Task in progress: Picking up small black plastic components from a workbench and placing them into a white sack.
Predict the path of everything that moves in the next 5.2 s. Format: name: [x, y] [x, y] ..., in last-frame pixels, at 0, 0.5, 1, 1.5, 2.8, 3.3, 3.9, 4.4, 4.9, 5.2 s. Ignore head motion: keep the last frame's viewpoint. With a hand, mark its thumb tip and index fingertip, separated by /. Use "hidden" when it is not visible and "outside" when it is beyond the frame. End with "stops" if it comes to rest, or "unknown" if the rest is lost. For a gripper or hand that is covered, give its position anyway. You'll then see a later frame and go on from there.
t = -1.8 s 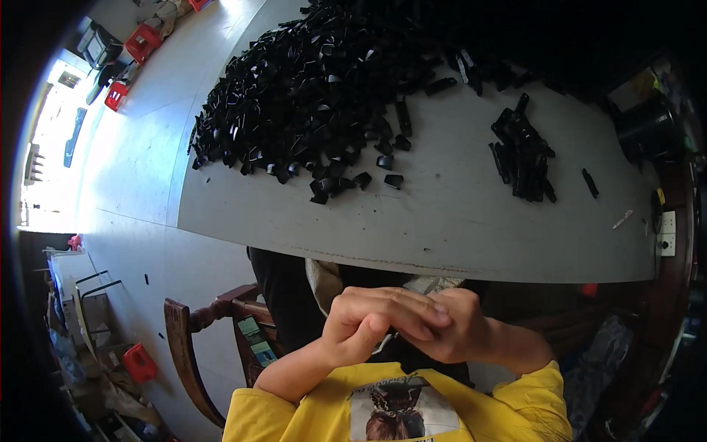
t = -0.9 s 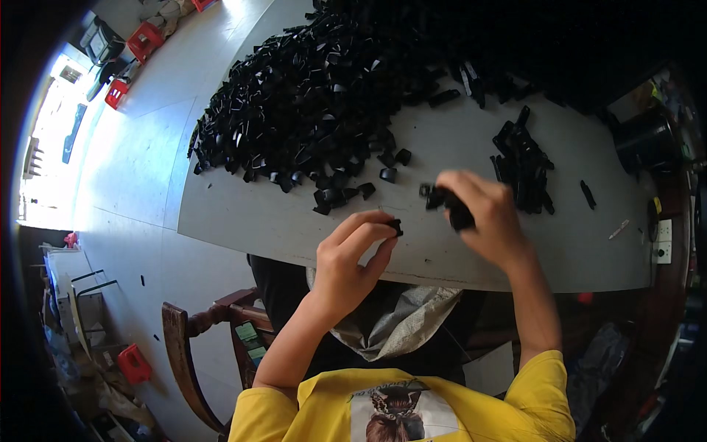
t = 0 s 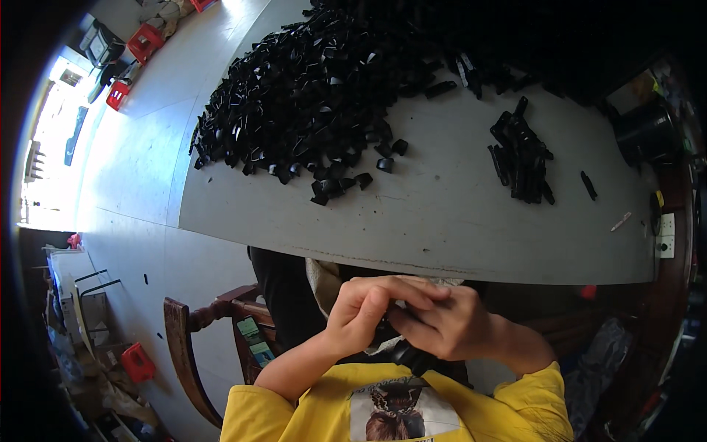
bunch of long black plastic clips: [520, 156] [520, 156] [479, 146] [439, 155] stops
long black plastic clip: [589, 186] [589, 186] [589, 186] [577, 181] [399, 315] [370, 258] [417, 262] [427, 266] hidden hidden
long black plastic clip: hidden hidden hidden [366, 216] [366, 216] [366, 216] [375, 256] [381, 280] [374, 337] [404, 309]
small black plastic cap: [319, 199] [319, 199] [330, 212] [387, 256] hidden hidden hidden hidden hidden hidden
small black plastic cap: hidden hidden hidden [320, 204] [320, 204] [320, 204] [347, 253] [357, 277] hidden hidden
left hand: [383, 289]/[426, 303] [317, 220]/[327, 201] [323, 222]/[334, 199] [379, 269]/[382, 255] [398, 312]/[417, 314] [334, 234]/[327, 224] [342, 263]/[341, 256] [355, 292]/[356, 287] [356, 314]/[414, 333] [401, 283]/[422, 278]
right hand: [409, 322]/[393, 312] [401, 327]/[399, 278] [466, 147]/[483, 115] [576, 190]/[582, 181] [408, 323]/[410, 305] [384, 259]/[374, 244] [399, 269]/[397, 252] [405, 290]/[404, 280] [386, 337]/[378, 327] [412, 302]/[404, 293]

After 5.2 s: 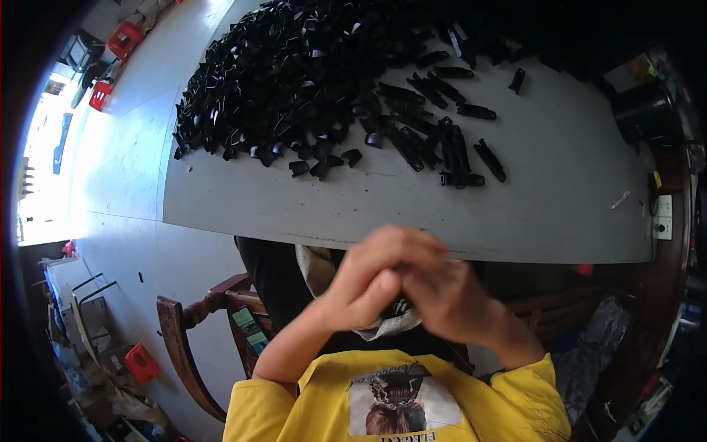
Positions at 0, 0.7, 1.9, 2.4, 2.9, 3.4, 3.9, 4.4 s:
long black plastic clip: [403, 300] [467, 225] hidden hidden hidden hidden hidden hidden
small black plastic cap: [351, 157] [381, 197] hidden hidden hidden hidden hidden hidden
long black plastic clip: [463, 179] [463, 179] [463, 179] [454, 215] [418, 255] [416, 266] hidden hidden
small black plastic cap: [319, 170] [319, 170] [319, 170] [324, 192] [387, 247] [390, 258] hidden hidden
left hand: [399, 271]/[421, 262] [374, 208]/[384, 187] [366, 236]/[374, 227] [324, 190]/[319, 189] [377, 260]/[378, 252] [380, 271]/[384, 266] [391, 316]/[429, 329] [302, 181]/[297, 176]
right hand: [410, 287]/[402, 278] [452, 219]/[453, 189] [413, 276]/[401, 261] [450, 223]/[463, 212] [433, 277]/[435, 242] [446, 287]/[429, 251] [402, 336]/[374, 309] [480, 208]/[469, 191]

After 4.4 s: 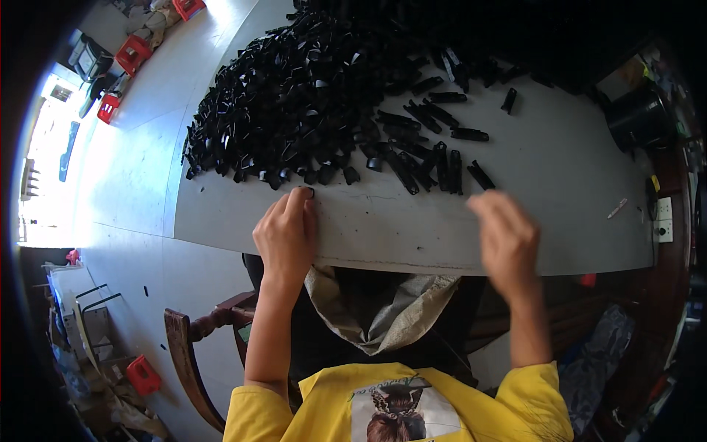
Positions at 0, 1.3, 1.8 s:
long black plastic clip: [482, 178] hidden [436, 241]
left hand: [310, 202]/[305, 197] [384, 303]/[425, 314] [370, 229]/[380, 213]
right hand: [477, 225]/[466, 209] [393, 326]/[389, 316] [432, 243]/[430, 227]

